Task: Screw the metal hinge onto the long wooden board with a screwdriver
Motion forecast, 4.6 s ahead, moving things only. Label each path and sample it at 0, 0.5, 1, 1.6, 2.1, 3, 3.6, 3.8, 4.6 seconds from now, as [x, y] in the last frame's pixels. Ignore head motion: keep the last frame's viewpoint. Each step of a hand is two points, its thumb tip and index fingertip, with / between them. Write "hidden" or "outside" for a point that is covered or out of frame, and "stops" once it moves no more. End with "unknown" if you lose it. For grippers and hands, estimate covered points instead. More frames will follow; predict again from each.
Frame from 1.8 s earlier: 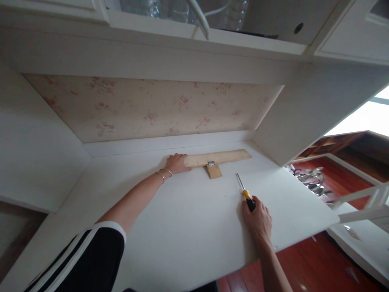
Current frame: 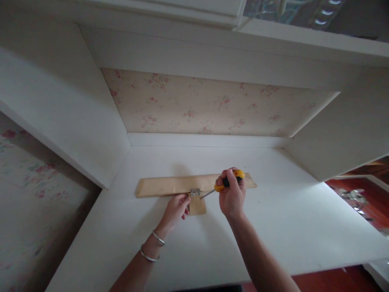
yellow and black screwdriver: [221, 187] [204, 180] [197, 177] [193, 180] [192, 179] stops
right hand: [230, 172]/[230, 173] [209, 169]/[212, 170] [196, 171]/[198, 169] [191, 173]/[188, 168] [191, 175]/[190, 167] [195, 176]/[189, 168] [192, 175]/[187, 166] [191, 174]/[187, 165] [191, 179]/[188, 171]

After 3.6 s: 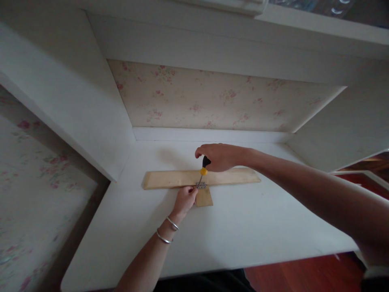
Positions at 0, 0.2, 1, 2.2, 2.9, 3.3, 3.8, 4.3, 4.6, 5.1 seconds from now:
right hand: [203, 166]/[197, 157] [202, 164]/[197, 157] [202, 169]/[199, 162] [204, 167]/[199, 159] [205, 168]/[199, 162] [204, 170]/[201, 162] [205, 171]/[201, 163] [207, 169]/[202, 163] stops

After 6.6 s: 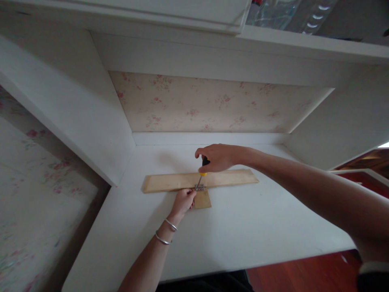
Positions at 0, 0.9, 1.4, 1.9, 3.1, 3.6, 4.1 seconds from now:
yellow and black screwdriver: [204, 172] [203, 173] [204, 172] [202, 168] [204, 166] [206, 167] [213, 171]
right hand: [203, 170]/[197, 159] [203, 169]/[201, 164] [205, 169]/[201, 164] [203, 166]/[200, 160] [205, 158]/[206, 157] [214, 165]/[204, 160] [223, 168]/[214, 168]

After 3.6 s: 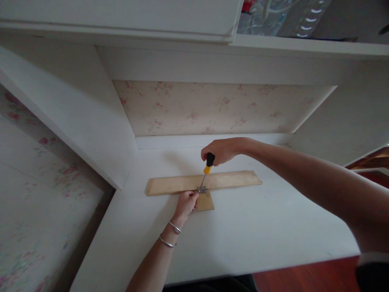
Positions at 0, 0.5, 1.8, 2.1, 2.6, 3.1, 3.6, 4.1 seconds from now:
yellow and black screwdriver: [207, 170] [214, 174] [243, 198] [248, 201] [242, 203] [244, 210] [250, 207] [236, 186]
left hand: [198, 194]/[199, 201] [199, 194]/[199, 201] [200, 196]/[206, 192] [202, 194]/[202, 195] [201, 186]/[196, 191] [154, 168]/[151, 170] [152, 170]/[149, 172] [185, 196]/[185, 197]
right hand: [214, 167]/[205, 162] [224, 170]/[215, 171] [253, 205]/[250, 199] [259, 209]/[256, 202] [251, 211]/[248, 205] [259, 206]/[256, 203] [272, 197]/[264, 200] [251, 175]/[246, 178]

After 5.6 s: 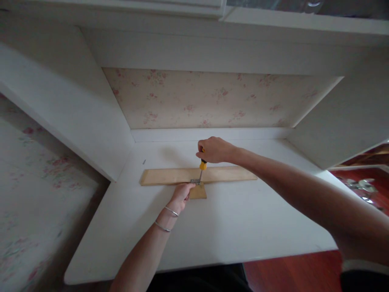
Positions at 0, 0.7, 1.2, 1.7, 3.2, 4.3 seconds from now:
left hand: [195, 185]/[189, 189] [195, 185]/[191, 189] [195, 185]/[192, 188] [197, 182]/[193, 188] [198, 185]/[196, 184] [198, 185]/[195, 183]
right hand: [198, 156]/[201, 153] [199, 156]/[193, 150] [195, 156]/[197, 155] [198, 153]/[197, 153] [197, 155]/[192, 149] [199, 155]/[197, 153]

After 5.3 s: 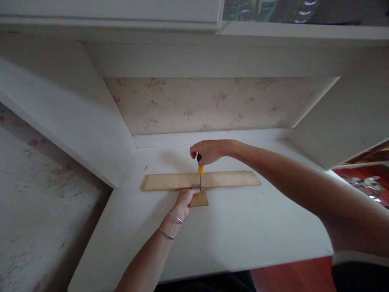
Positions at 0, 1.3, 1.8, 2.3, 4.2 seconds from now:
yellow and black screwdriver: [201, 170] [211, 175] [208, 178] [207, 178] [205, 187]
right hand: [200, 164]/[195, 159] [211, 173]/[205, 164] [208, 171]/[206, 168] [206, 177]/[201, 168] [204, 189]/[201, 177]

